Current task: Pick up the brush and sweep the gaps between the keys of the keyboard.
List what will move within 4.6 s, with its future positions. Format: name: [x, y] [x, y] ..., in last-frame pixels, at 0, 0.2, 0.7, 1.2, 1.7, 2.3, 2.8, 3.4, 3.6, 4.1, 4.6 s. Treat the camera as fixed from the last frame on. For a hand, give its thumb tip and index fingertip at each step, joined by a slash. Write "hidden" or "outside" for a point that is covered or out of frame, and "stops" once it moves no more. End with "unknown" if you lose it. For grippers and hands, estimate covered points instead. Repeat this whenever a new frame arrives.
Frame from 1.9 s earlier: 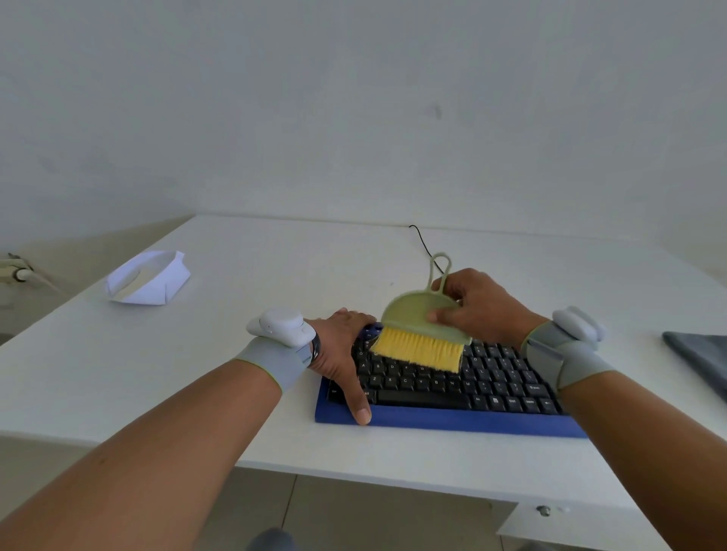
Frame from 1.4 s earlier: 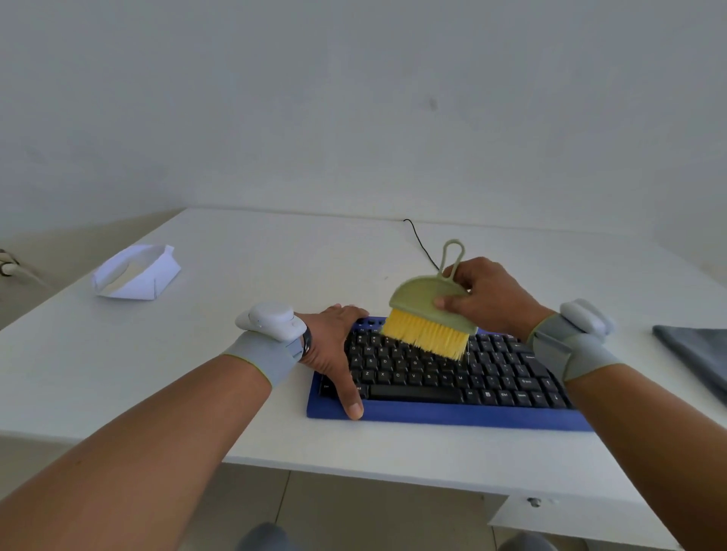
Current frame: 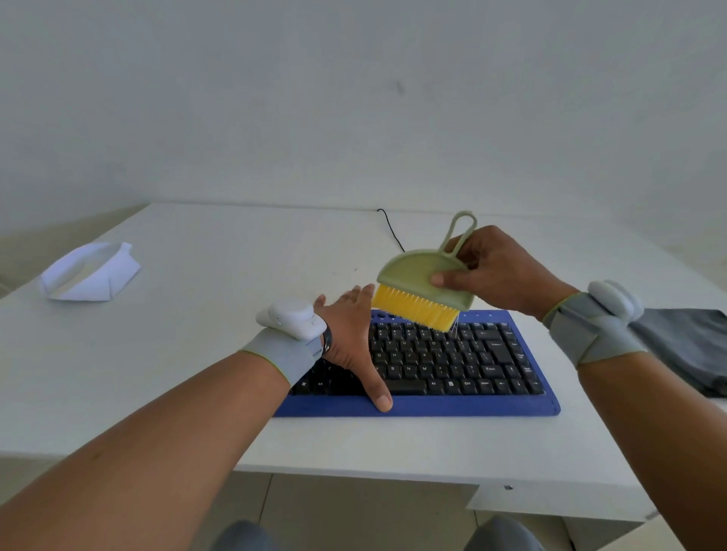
green hand brush with yellow bristles: [423, 282] [412, 275] [445, 276] [462, 290] [477, 296] [493, 295] [492, 289] [468, 299] [492, 271] [472, 276] [461, 283]
left hand: [393, 403]/[376, 283] [385, 401]/[353, 306] [385, 402]/[355, 299] [384, 401]/[354, 297] [387, 401]/[356, 297] [446, 401]/[401, 318] [447, 400]/[405, 325] [446, 401]/[401, 317] [447, 401]/[402, 313] stops
right hand: [429, 276]/[436, 262] [423, 274]/[430, 262] [452, 274]/[455, 252] [466, 283]/[466, 257] [486, 288]/[484, 266] [505, 289]/[505, 272] [502, 284]/[506, 266] [476, 292]/[483, 278] [504, 268]/[508, 267] [481, 268]/[498, 282] [470, 278]/[487, 285]

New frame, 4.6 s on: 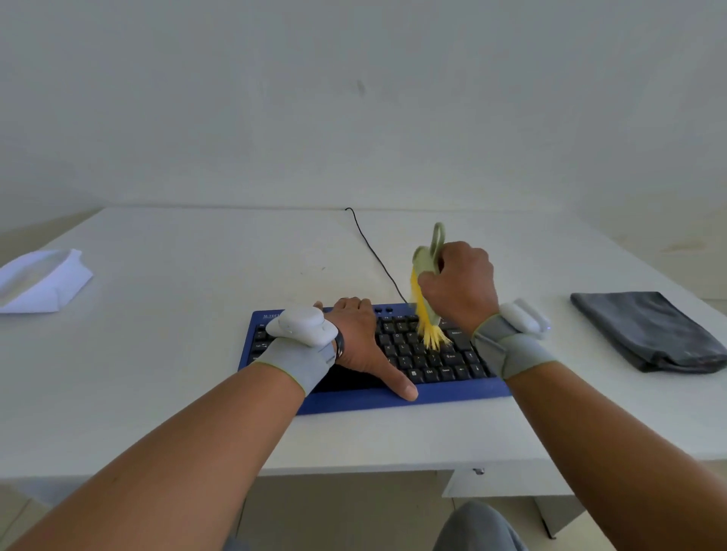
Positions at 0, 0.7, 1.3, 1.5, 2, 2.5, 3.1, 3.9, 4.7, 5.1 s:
green hand brush with yellow bristles: [423, 278] [440, 268] [478, 309] [456, 287] [480, 306] [483, 289] [501, 283] [521, 323] [478, 325] [496, 324]
left hand: [411, 391]/[367, 307] [414, 393]/[369, 306] [456, 401]/[421, 321] [455, 403]/[421, 316] [457, 401]/[422, 317] [460, 406]/[422, 312] [456, 404]/[420, 308] [458, 403]/[419, 319] [467, 407]/[443, 328] [461, 403]/[422, 315]
right hand: [431, 273]/[447, 278] [450, 263]/[461, 275] [486, 291]/[501, 304] [465, 277]/[479, 286] [487, 290]/[505, 301] [493, 283]/[507, 297] [514, 280]/[527, 289] [535, 309]/[560, 319] [490, 328]/[508, 332] [507, 326]/[523, 332]

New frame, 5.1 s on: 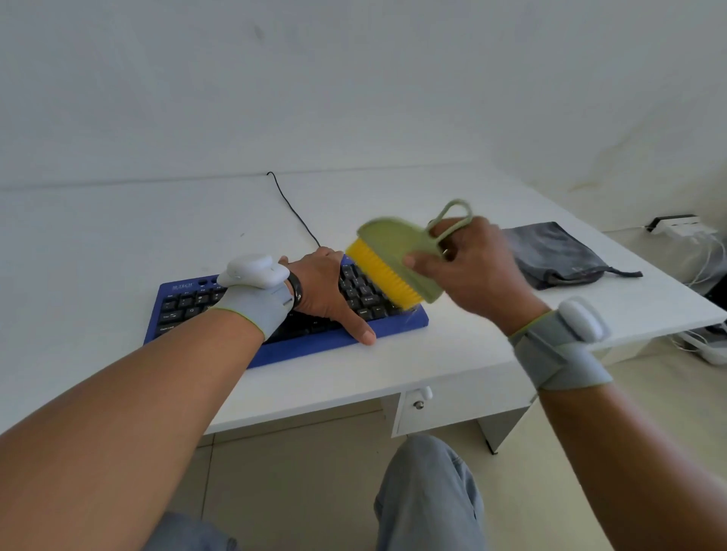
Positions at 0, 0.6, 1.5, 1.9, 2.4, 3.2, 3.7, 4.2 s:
green hand brush with yellow bristles: [398, 257] [409, 244] [422, 230] [434, 238] [428, 255] [399, 219] [401, 236] [413, 264]
right hand: [408, 257]/[422, 260] [420, 248]/[440, 252] [433, 226]/[450, 242] [445, 229]/[459, 235] [439, 240]/[456, 248] [409, 216]/[423, 227] [415, 229]/[426, 231] [420, 249]/[433, 247]

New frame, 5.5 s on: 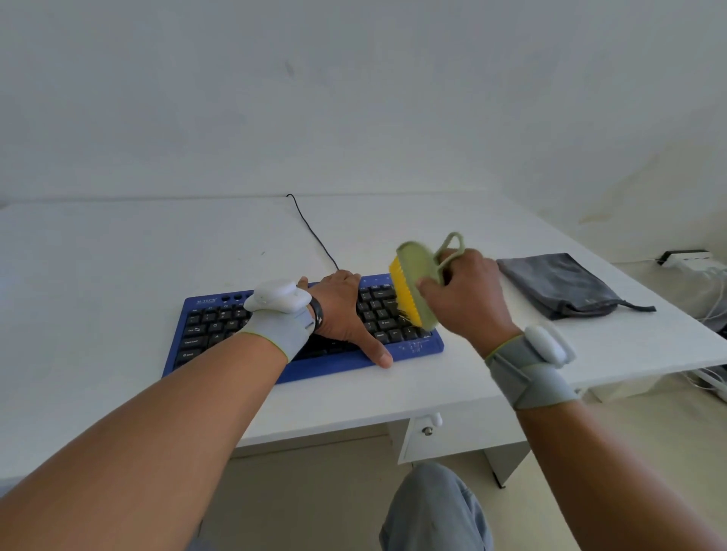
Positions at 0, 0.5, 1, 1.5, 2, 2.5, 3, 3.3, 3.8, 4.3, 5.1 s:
green hand brush with yellow bristles: [417, 281] [425, 299] [405, 277] [353, 324] [360, 323] [384, 323] [424, 310] [465, 291] [478, 290] [438, 248] [440, 238]
left hand: [391, 358]/[358, 275] [390, 359]/[359, 279] [348, 362]/[326, 272] [296, 378]/[278, 281] [295, 380]/[276, 285] [294, 379]/[277, 284] [376, 367]/[358, 261] [382, 372]/[368, 273] [402, 356]/[365, 280] [400, 360]/[365, 291] [402, 359]/[367, 290]
right hand: [424, 276]/[442, 286] [430, 293]/[442, 293] [416, 275]/[430, 276] [366, 322]/[374, 315] [373, 318]/[380, 310] [396, 316]/[398, 311] [436, 309]/[438, 305] [479, 290]/[480, 281] [485, 272]/[503, 273] [447, 242]/[464, 255] [449, 224]/[461, 238]

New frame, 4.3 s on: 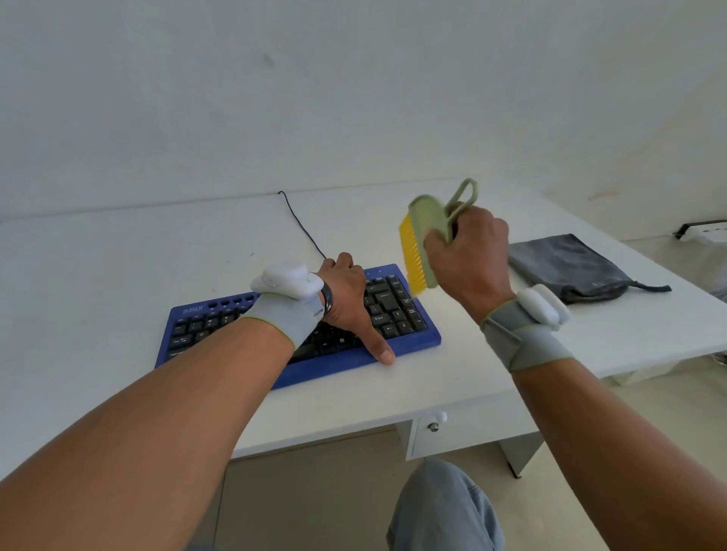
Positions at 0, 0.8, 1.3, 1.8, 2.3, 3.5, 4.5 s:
green hand brush with yellow bristles: [426, 239] [428, 227] [387, 232] [405, 258] [407, 240] [384, 239] [289, 270]
left hand: [392, 360]/[356, 287] [393, 358]/[358, 287] [393, 358]/[361, 286] [393, 357]/[360, 276] [393, 357]/[357, 284] [379, 358]/[348, 243] [310, 367]/[286, 261]
right hand: [436, 232]/[454, 244] [436, 212]/[450, 226] [397, 219]/[402, 226] [413, 247]/[430, 260] [417, 226]/[430, 234] [390, 225]/[408, 235] [289, 251]/[305, 254]

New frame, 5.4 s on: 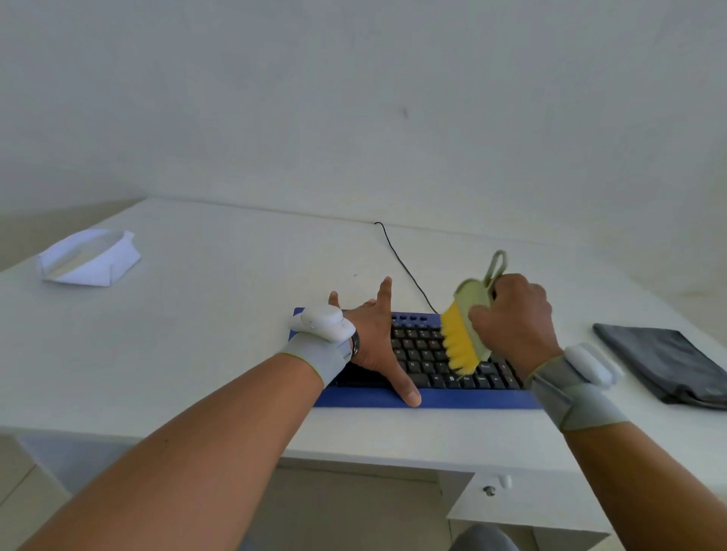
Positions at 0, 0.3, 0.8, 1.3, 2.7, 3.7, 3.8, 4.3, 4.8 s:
green hand brush with yellow bristles: [470, 318] [441, 308] [452, 322] [385, 320] [339, 299] [356, 295] [347, 310] [328, 310] [338, 313]
left hand: [422, 394]/[388, 274] [379, 399]/[361, 279] [369, 400]/[349, 280] [372, 397]/[348, 276] [322, 399]/[306, 284] [307, 406]/[295, 284] stops
right hand: [480, 304]/[496, 311] [451, 304]/[456, 314] [464, 300]/[474, 306] [390, 305]/[406, 309] [348, 280]/[353, 281] [360, 277]/[369, 278] [353, 293]/[360, 291] [335, 293]/[346, 295] [342, 292]/[356, 298]

